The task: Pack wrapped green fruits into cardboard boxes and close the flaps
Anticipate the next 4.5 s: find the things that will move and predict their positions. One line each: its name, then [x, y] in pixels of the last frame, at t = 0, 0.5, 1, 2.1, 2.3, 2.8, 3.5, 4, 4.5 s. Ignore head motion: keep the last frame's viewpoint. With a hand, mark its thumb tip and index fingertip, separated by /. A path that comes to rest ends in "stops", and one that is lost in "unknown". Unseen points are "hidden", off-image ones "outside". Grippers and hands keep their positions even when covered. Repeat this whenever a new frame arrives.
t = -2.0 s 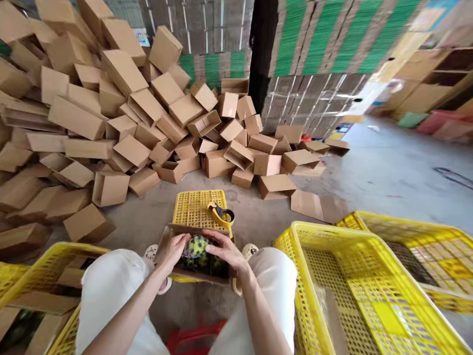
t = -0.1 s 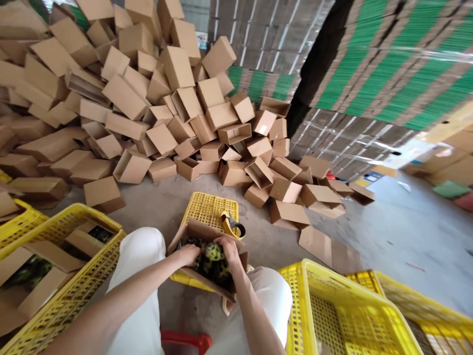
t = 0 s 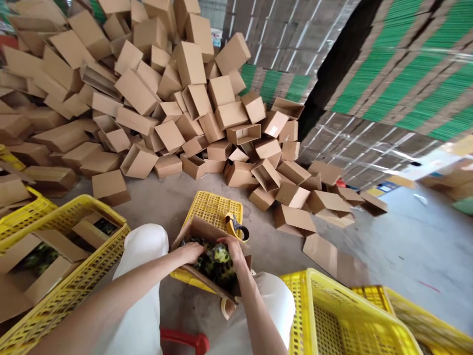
open cardboard box: [211, 259] [209, 238] [209, 238] [199, 252] [204, 254] stops
plastic-wrapped green fruit pack: [220, 255] [211, 237] [215, 234] [214, 245] [211, 235] [218, 232] [213, 232] [224, 229] [224, 230]
right hand: [225, 241]/[216, 242] [224, 232]/[221, 223] [230, 232]/[226, 239] [222, 239]/[218, 236] [219, 241]/[218, 222] [226, 222]/[223, 226] [224, 225]/[220, 223] [226, 222]/[223, 224] [228, 223]/[224, 228]

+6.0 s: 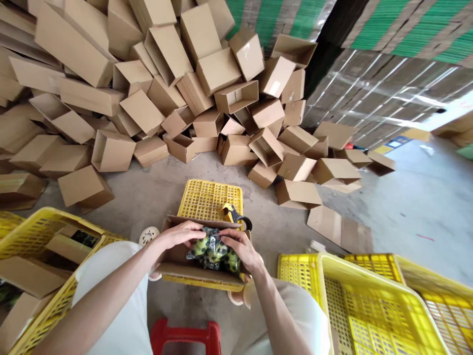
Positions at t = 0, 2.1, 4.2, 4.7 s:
plastic-wrapped green fruit pack: [208, 243] hidden [209, 277] [209, 288]
plastic-wrapped green fruit pack: hidden [185, 256] [185, 266] [186, 260]
left hand: [208, 235]/[208, 235] [184, 259]/[183, 246] [177, 250]/[181, 268] [192, 268]/[187, 248]

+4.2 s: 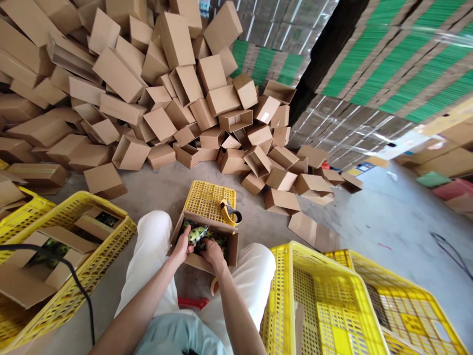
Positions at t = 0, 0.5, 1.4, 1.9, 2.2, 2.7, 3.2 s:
plastic-wrapped green fruit pack: [211, 246] [213, 248] [210, 249] [216, 240] [219, 240] [216, 239] [214, 238]
left hand: [191, 223]/[193, 236] [202, 235]/[196, 225] [195, 228]/[198, 238] [190, 227]/[194, 236] [195, 231]/[195, 229] [200, 239]/[198, 230] [196, 237]/[195, 225]
right hand: [203, 252]/[201, 244] [220, 239]/[220, 246] [210, 239]/[210, 237] [225, 236]/[223, 238] [229, 235]/[225, 236] [226, 236]/[220, 234] [223, 238]/[219, 238]

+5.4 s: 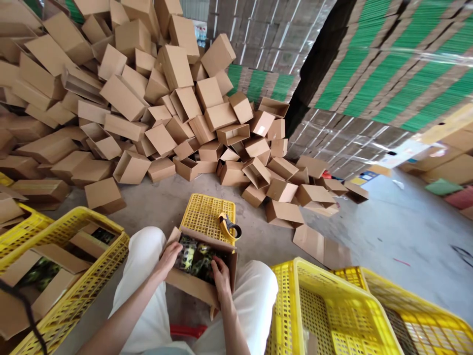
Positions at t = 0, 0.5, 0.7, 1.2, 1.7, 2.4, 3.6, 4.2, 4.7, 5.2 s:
left hand: [181, 246]/[183, 249] [201, 257]/[203, 259] [186, 261]/[191, 256] [184, 260]/[188, 246] [184, 251]/[193, 247] [202, 256]/[202, 251] [193, 254]/[191, 257] [196, 255]/[195, 250] [197, 251]/[195, 257] [200, 265]/[199, 251]
right hand: [212, 260]/[212, 256] [212, 257]/[210, 252] [223, 259]/[222, 253] [225, 259]/[222, 256] [223, 259]/[221, 256] [213, 265]/[210, 257] [218, 263]/[213, 257] [221, 260]/[217, 263] [214, 263]/[215, 266] [218, 263]/[217, 263]

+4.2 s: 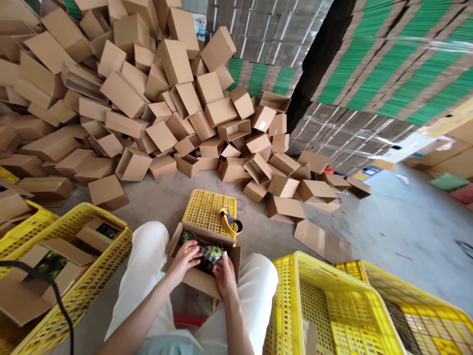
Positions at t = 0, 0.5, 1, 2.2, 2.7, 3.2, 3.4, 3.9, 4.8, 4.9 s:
plastic-wrapped green fruit pack: [211, 255] [206, 252] [206, 251] [206, 256] [207, 257] [208, 264] [209, 269] [206, 262] [210, 257] [211, 255]
left hand: [198, 248]/[197, 244] [199, 244]/[197, 250] [202, 258]/[202, 244] [200, 242]/[200, 253] [201, 247]/[202, 248] [207, 261]/[207, 250] [208, 274]/[213, 259] [206, 251]/[206, 256] [204, 252]/[204, 253] [201, 250]/[201, 251]

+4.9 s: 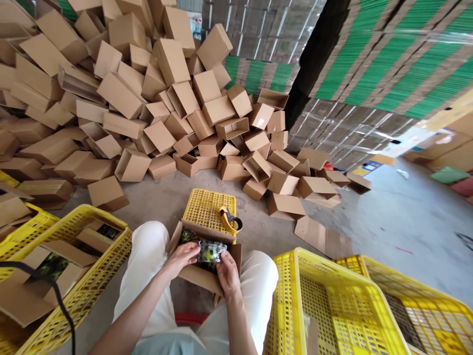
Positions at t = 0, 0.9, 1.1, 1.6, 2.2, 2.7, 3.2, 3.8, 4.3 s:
plastic-wrapped green fruit pack: [211, 252] [202, 252] [203, 254] [205, 256] [202, 257] [199, 252] [204, 259] [200, 253] [196, 252]
left hand: [201, 248]/[201, 249] [186, 239]/[184, 236] [187, 244]/[190, 234] [192, 252]/[196, 252] [192, 252]/[196, 254] [191, 243]/[191, 244] [202, 251]/[202, 250] [192, 245]/[193, 242] [201, 257]/[198, 242]
right hand: [223, 252]/[221, 251] [220, 252]/[221, 249] [216, 254]/[217, 250] [217, 255]/[216, 251] [217, 254]/[215, 252] [216, 254]/[211, 245] [215, 253]/[209, 255] [214, 257]/[213, 256] [222, 252]/[221, 244]

